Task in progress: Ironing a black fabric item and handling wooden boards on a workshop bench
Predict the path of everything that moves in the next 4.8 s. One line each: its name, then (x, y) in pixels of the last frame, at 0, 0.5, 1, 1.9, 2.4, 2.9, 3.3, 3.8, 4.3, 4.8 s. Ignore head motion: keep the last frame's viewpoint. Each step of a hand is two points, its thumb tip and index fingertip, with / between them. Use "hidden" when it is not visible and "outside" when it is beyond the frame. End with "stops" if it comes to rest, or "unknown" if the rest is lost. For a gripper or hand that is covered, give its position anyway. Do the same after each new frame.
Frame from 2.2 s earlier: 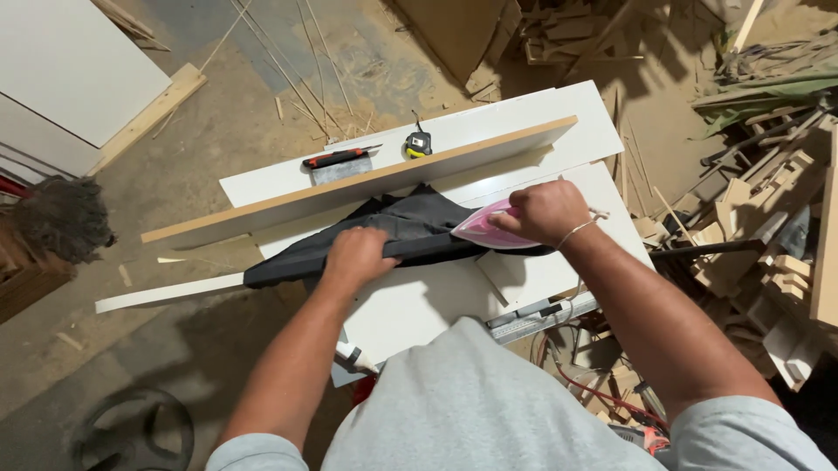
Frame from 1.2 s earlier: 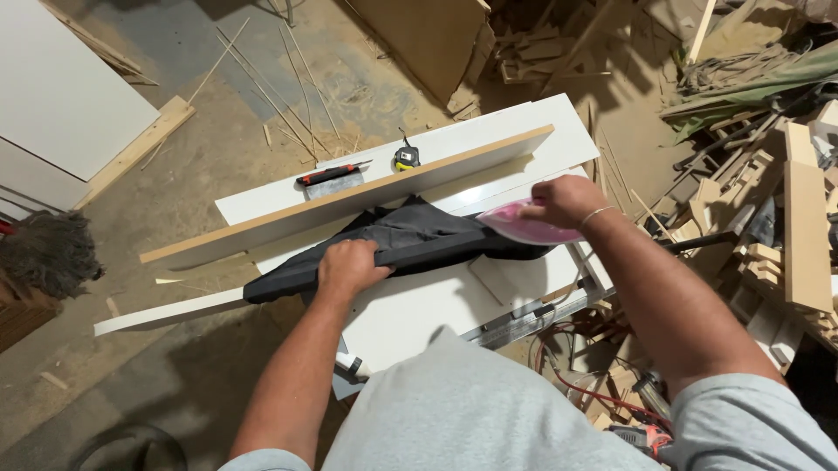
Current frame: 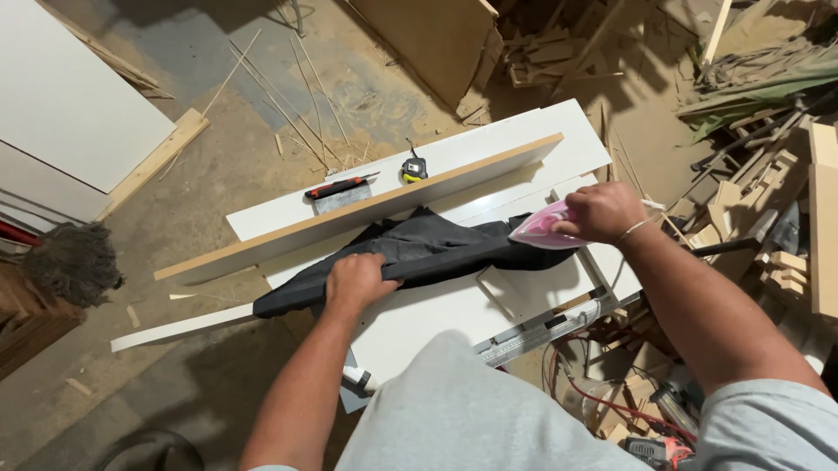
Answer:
pink and white clothes iron: (563, 225) (472, 245) (536, 231) (563, 218) (555, 225) (571, 226) stops
black cloth: (416, 251) (409, 250) (413, 245) (407, 246) (413, 251) (428, 252) (431, 254) stops
right hand: (552, 226)/(577, 215) (445, 239)/(476, 230) (519, 223)/(544, 220) (551, 206)/(578, 207) (537, 212)/(565, 208) (552, 211)/(580, 211) (552, 211)/(579, 209) (545, 209)/(571, 208) stops

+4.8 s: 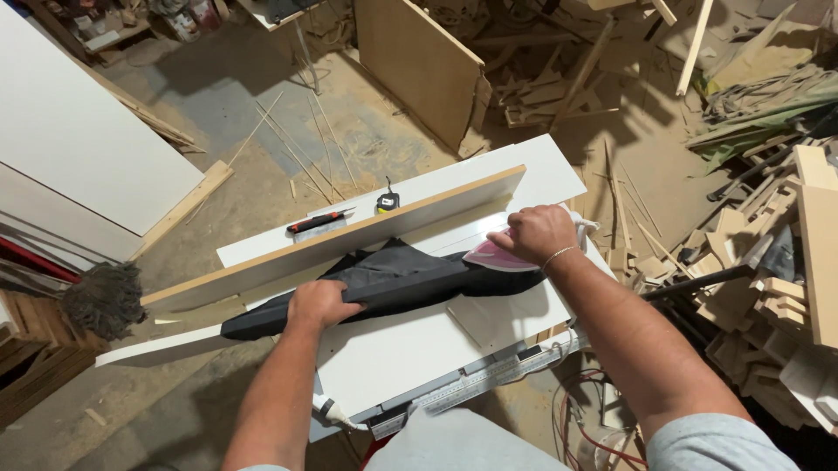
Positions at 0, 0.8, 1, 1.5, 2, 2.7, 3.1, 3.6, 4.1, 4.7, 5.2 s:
pink and white clothes iron: (515, 250) (507, 251) (504, 253) (480, 259) (452, 263) (489, 251) (422, 262) (421, 262) (428, 255) (441, 257) (444, 256)
black cloth: (392, 279) (389, 277) (388, 278) (387, 279) (383, 277) (387, 275) (371, 270) (369, 261) (369, 261) (385, 266) (385, 271)
left hand: (361, 310)/(348, 291) (359, 307)/(348, 289) (358, 308)/(347, 289) (358, 309)/(347, 291) (356, 304)/(344, 285) (357, 304)/(344, 285) (352, 303)/(341, 284) (395, 288)/(381, 248) (405, 277)/(406, 247) (410, 281)/(408, 249) (412, 281)/(409, 249)
right hand: (490, 234)/(519, 233) (483, 235)/(511, 235) (480, 236)/(508, 238) (456, 244)/(483, 244) (423, 251)/(451, 248) (465, 238)/(492, 236) (388, 254)/(415, 250) (390, 251)/(417, 247) (390, 250)/(411, 241) (543, 228)/(541, 250) (550, 237)/(548, 243)

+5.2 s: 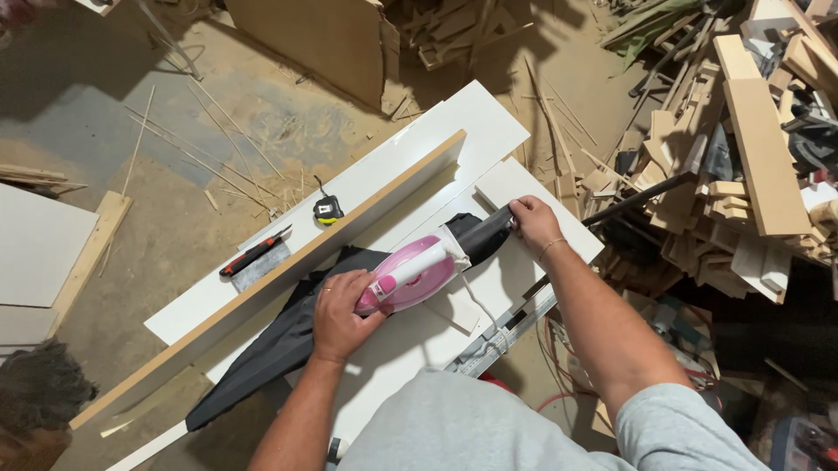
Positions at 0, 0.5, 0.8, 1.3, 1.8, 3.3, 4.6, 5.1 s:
black cloth: (351, 288) (350, 290) (346, 295) (346, 295) (350, 288) (350, 291) (350, 291) (337, 303)
right hand: (510, 203)/(510, 209) (488, 243)/(485, 228) (489, 214)/(494, 198) (458, 215)/(463, 198) (491, 199)/(500, 207) (509, 210)/(513, 220) (488, 249)/(480, 233) (439, 238)/(437, 220)

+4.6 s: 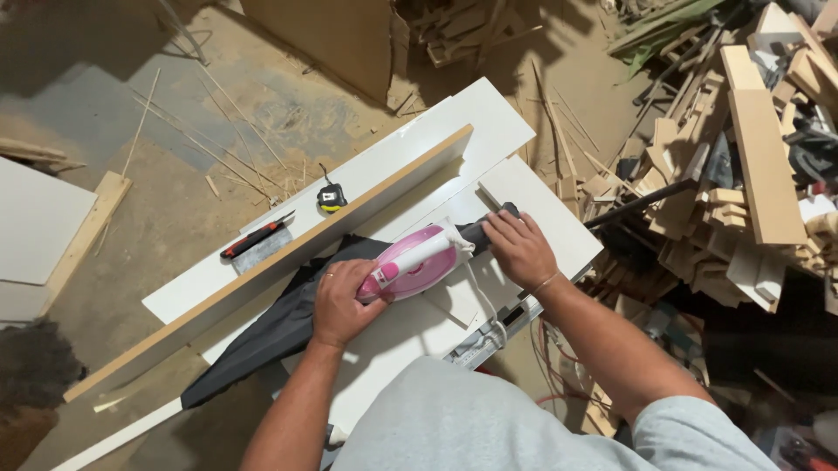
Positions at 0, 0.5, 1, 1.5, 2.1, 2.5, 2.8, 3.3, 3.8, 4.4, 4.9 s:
pink and white clothes iron: (412, 262) (413, 263) (394, 283) (486, 227) (479, 230) (475, 229) (480, 226) (469, 238) (454, 248) (456, 243) (470, 238)
black cloth: (350, 277) (337, 286) stops
left hand: (392, 294)/(378, 262) (389, 298)/(376, 263) (358, 320)/(347, 291) (361, 320)/(346, 299) (366, 309)/(357, 288) (425, 275)/(415, 262) (420, 276)/(410, 264) (374, 304)/(363, 290) (316, 341)/(302, 328) stops
right hand: (489, 242)/(482, 225) (443, 224)/(442, 207) (370, 277)/(401, 268) (474, 214)/(499, 213) (467, 215)/(497, 216) (464, 215)/(493, 214) (470, 214)/(498, 212) (457, 230)/(485, 226) (443, 237)/(471, 233) (443, 231)/(471, 228) (455, 229)/(480, 224)

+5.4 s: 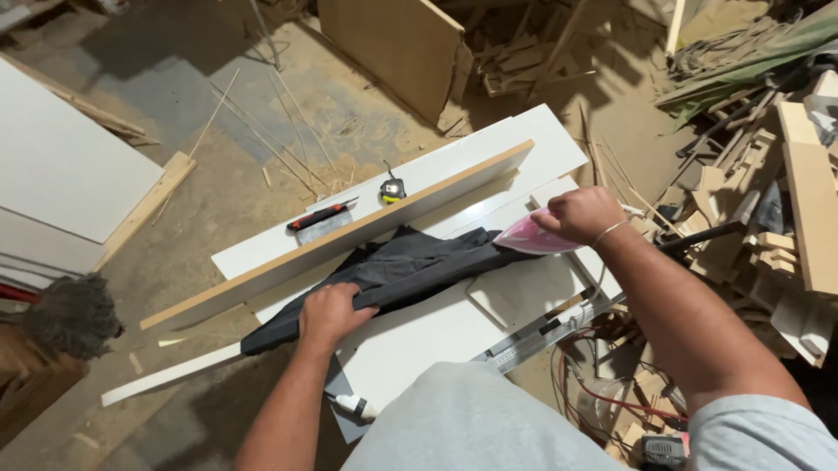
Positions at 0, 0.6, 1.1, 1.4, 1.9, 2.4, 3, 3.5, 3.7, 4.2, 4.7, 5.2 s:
pink and white clothes iron: (547, 232) (448, 265) (483, 252) (540, 230) stops
right hand: (535, 219)/(561, 222) (430, 260)/(457, 257) (463, 248)/(490, 248) (529, 220)/(552, 221) (528, 237)/(553, 219) stops

